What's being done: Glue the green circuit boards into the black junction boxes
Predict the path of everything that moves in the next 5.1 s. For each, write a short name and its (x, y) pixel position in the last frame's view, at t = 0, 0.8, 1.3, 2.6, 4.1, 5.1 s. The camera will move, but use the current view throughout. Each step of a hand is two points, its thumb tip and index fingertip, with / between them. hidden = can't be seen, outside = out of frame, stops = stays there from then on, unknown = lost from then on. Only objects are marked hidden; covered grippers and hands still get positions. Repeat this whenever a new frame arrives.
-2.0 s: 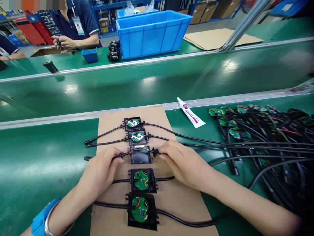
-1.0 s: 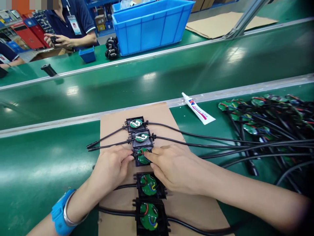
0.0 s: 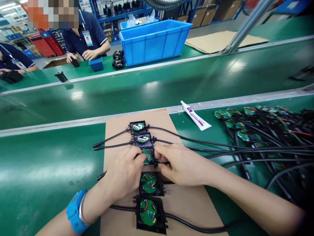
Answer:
black junction box with green circuit board and cables: (147, 157) (148, 157) (150, 157) (150, 167) stops
left hand: (137, 163)/(145, 158) (138, 166)/(151, 158) (139, 168)/(154, 156) (132, 140)/(132, 140) (133, 147)/(139, 140) (135, 149)/(142, 146)
right hand: (165, 164)/(160, 162) (163, 158)/(166, 166) (162, 156)/(162, 156) (155, 146)/(154, 147) (160, 149)/(149, 142) (155, 139)/(156, 145)

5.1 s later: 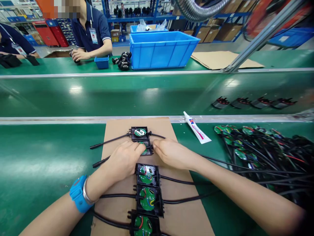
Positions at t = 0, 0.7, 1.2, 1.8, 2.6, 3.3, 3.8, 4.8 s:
black junction box with green circuit board and cables: (145, 148) (145, 147) (141, 156) stops
black junction box with green circuit board and cables: (140, 133) (140, 133) (140, 132) (141, 133) (137, 134) (139, 140) stops
left hand: (134, 155)/(142, 153) (136, 157)/(148, 149) (126, 141)/(129, 134) (130, 130)/(130, 133) (126, 133)/(129, 134) (126, 140)/(124, 144) (123, 152)/(132, 141) (134, 147)/(144, 142)
right hand: (156, 147)/(156, 153) (156, 147)/(155, 146) (157, 137)/(155, 136) (153, 133)/(153, 137) unknown

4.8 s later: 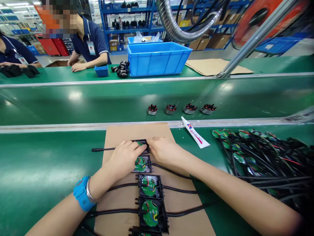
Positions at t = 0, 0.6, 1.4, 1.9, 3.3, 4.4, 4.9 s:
black junction box with green circuit board and cables: (141, 146) (142, 144) (132, 144) (137, 146) hidden hidden hidden
bunch of wired black junction boxes: hidden hidden hidden (151, 218) (108, 83) hidden hidden
left hand: (134, 152)/(144, 146) (135, 152)/(146, 146) (125, 145)/(127, 147) outside/(124, 226) (95, 94)/(94, 91) unknown
right hand: (152, 145)/(150, 147) (151, 144)/(148, 146) (127, 155)/(131, 152) outside/(169, 219) (182, 54)/(182, 55) outside outside

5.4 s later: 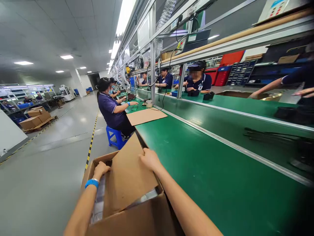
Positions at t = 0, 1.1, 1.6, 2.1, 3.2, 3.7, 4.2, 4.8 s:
brown cardboard divider sheet: (129, 176) (177, 139) (195, 150) (199, 148) (191, 49) outside outside outside
flat brown cardboard sheet: (146, 116) (146, 116) (148, 115) (149, 119) (241, 28) outside outside hidden
empty black junction box: (108, 163) (118, 168) (118, 168) hidden hidden hidden hidden (114, 191)
left hand: (106, 168)/(104, 166) (153, 148)/(153, 147) (138, 124)/(135, 124) (140, 127)/(138, 126) (172, 74)/(173, 64) outside (305, 48)/(282, 58) (115, 187)/(113, 182)
right hand: (140, 155)/(143, 155) (211, 153)/(211, 137) (201, 168)/(187, 159) (209, 169)/(194, 154) (214, 171)/(208, 157) (207, 176)/(202, 165) (207, 172)/(202, 165) (135, 184)/(135, 181)

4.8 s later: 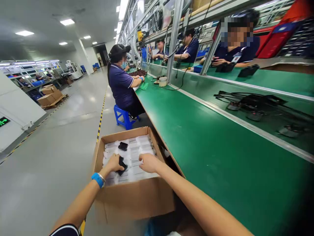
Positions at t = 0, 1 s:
empty black junction box: (121, 166) (123, 157)
empty black junction box: (123, 146) (136, 159)

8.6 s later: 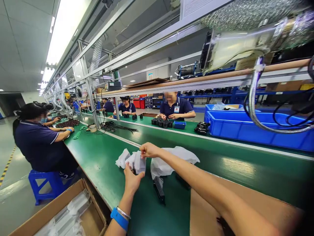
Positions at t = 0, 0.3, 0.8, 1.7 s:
white wrapping sheet with black boxes: (147, 163) (153, 167) (140, 146) (142, 144)
left hand: (141, 172)/(131, 163) (138, 171)/(136, 169) (146, 171)/(131, 161) (122, 164)/(128, 163)
right hand: (142, 159)/(142, 157) (142, 162)/(146, 159) (129, 131)/(134, 133) (139, 115)/(142, 119)

